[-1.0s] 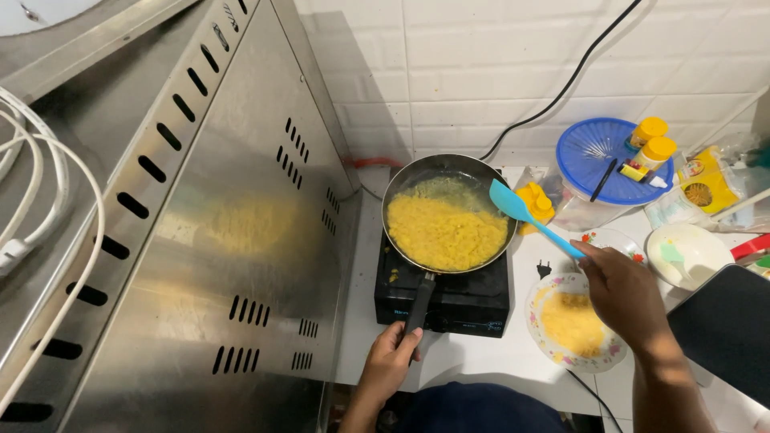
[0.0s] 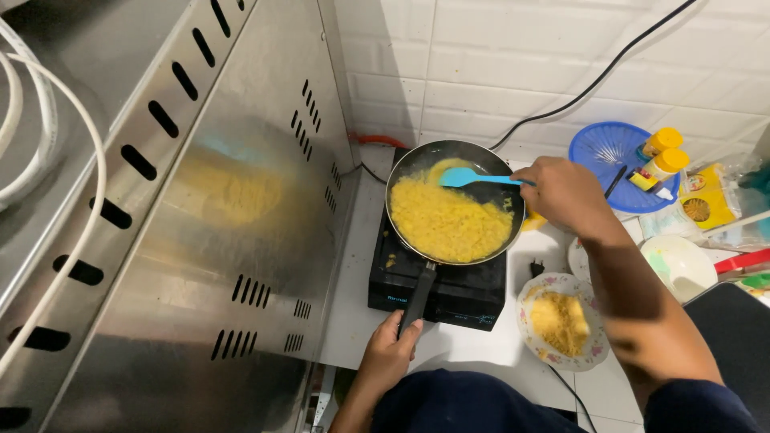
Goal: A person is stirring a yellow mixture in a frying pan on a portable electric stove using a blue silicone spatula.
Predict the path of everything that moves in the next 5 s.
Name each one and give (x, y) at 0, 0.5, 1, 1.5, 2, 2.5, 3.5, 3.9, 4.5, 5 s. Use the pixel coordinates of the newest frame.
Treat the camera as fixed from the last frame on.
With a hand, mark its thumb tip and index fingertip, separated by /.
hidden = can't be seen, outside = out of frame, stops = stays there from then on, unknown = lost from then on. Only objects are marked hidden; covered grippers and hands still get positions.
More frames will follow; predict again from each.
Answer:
blue silicone spatula: (485, 178) (522, 194) (437, 156) (494, 153) (469, 142) (531, 207) (523, 225) (531, 223) (489, 264) (482, 249)
left hand: (418, 321)/(422, 329) (416, 321)/(421, 332) (424, 328)/(412, 321) (423, 328)/(403, 318) (423, 327)/(404, 318) (424, 328)/(406, 322) (434, 334)/(417, 333) (420, 324)/(428, 338) (423, 326)/(429, 324) (427, 326)/(434, 327)
right hand: (533, 189)/(515, 183) (558, 195)/(563, 203) (472, 127)/(470, 132) (529, 146)/(534, 153) (505, 138)/(511, 144) (569, 192)/(561, 203) (555, 268)/(554, 248) (558, 272)/(552, 265) (553, 291)/(528, 279) (534, 278)/(523, 264)

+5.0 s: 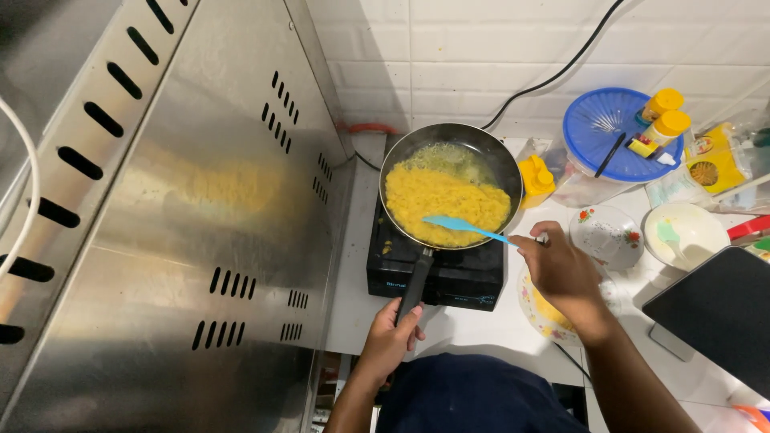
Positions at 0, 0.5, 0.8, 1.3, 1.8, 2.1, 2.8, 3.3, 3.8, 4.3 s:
blue silicone spatula: (473, 229) (479, 189) (483, 175) (489, 197) (498, 206) (497, 180) (523, 197) (521, 207) (509, 219) (469, 216)
right hand: (526, 254)/(515, 240) (526, 206)/(515, 202) (524, 201)/(518, 194) (525, 218)/(515, 214) (552, 232)/(533, 222) (547, 216)/(527, 200) (554, 239)/(550, 221) (552, 246)/(548, 228) (542, 259)/(539, 235) (521, 242)/(503, 234)

